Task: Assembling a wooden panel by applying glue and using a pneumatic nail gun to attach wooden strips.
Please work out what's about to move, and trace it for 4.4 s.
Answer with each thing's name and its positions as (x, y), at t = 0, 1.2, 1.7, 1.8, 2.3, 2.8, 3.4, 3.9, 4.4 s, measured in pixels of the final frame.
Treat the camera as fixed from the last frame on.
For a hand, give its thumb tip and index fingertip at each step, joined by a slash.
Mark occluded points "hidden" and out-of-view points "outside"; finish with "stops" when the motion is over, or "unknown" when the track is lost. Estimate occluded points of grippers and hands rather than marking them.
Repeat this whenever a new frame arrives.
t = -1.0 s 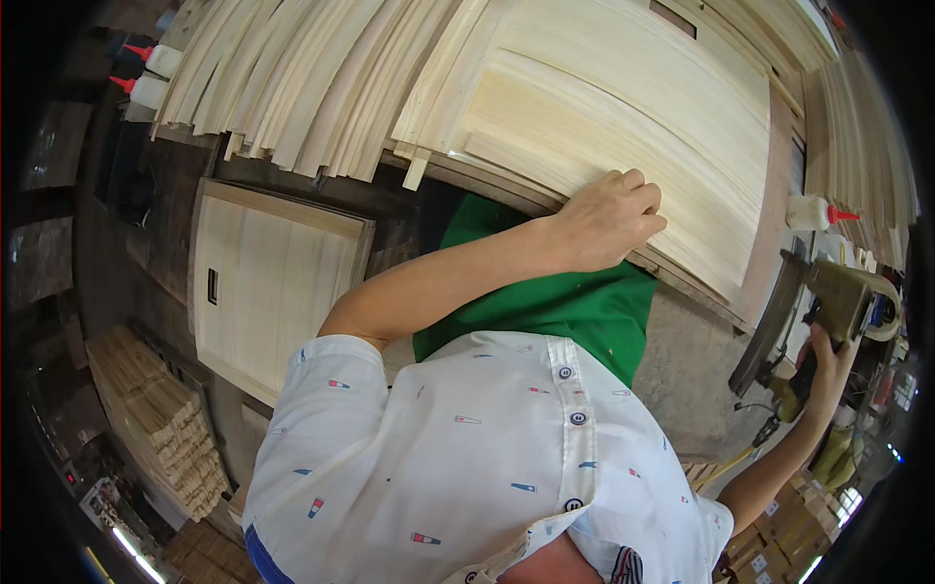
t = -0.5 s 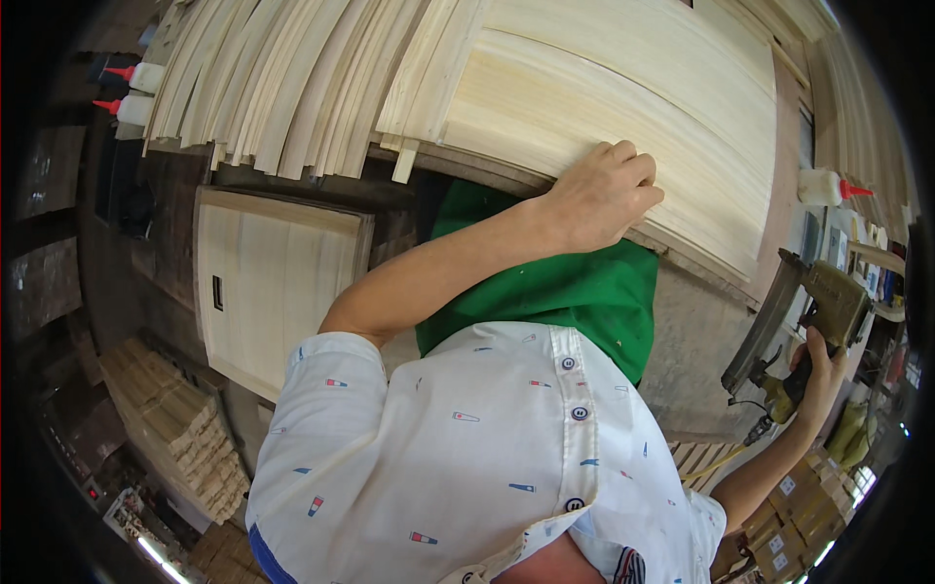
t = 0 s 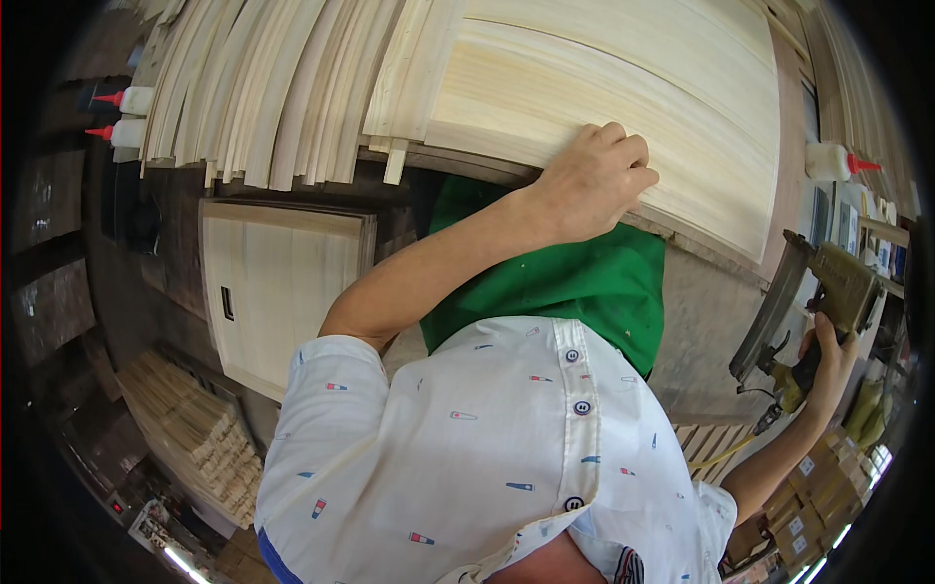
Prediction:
olive-green pneumatic nail gun: (823, 307) (811, 318) (805, 313) (806, 311) (802, 299) (783, 250) (616, 128) (569, 121) (680, 173)
thin pale wooden strip: (602, 182) (689, 197) (688, 197) (688, 197) (632, 182) stops
left hand: (628, 203)/(649, 183) (714, 231)/(737, 221) (719, 231)/(732, 227) (720, 231)/(732, 227) (711, 227)/(710, 221) (431, 141)/(442, 105) (438, 132)/(449, 107) (462, 132)/(466, 109) (447, 135)/(456, 106)
right hand: (822, 314)/(819, 312) (799, 320)/(793, 328) (793, 315)/(790, 323) (793, 315)/(790, 322) (799, 316)/(799, 312) (786, 274)/(790, 269) (626, 165)/(647, 164) (570, 155)/(584, 137) (691, 215)/(697, 203)

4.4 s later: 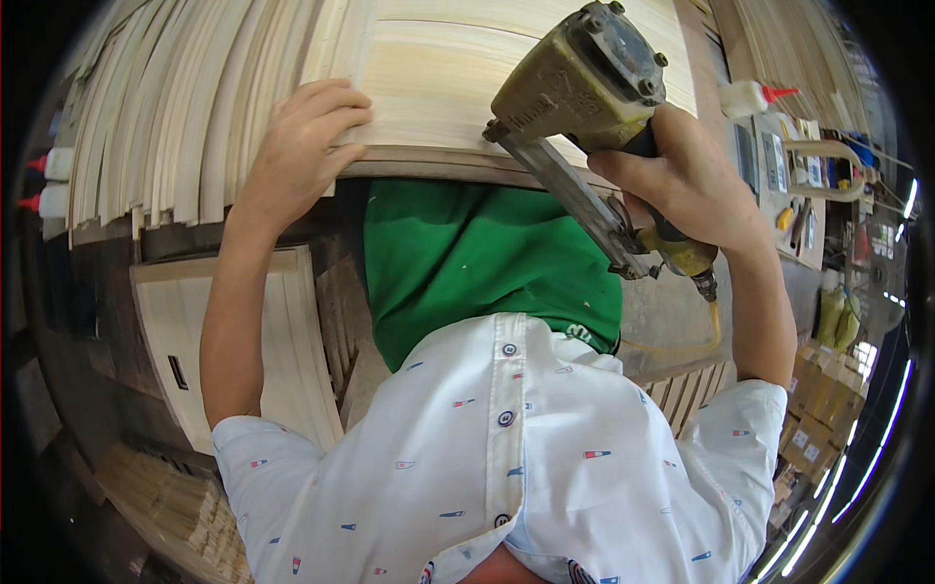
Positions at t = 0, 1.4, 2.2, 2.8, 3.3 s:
olive-green pneumatic nail gun: (592, 124) (748, 188) (736, 182) (745, 186) (745, 186)
left hand: (355, 146)/(359, 115) (317, 162)/(325, 143) (220, 91)/(207, 52) (261, 26)/outside outside
right hand: (611, 161)/(615, 152) (763, 181)/(757, 189) (742, 199)/(753, 198) (796, 178)/(801, 171) (721, 174)/(720, 163)

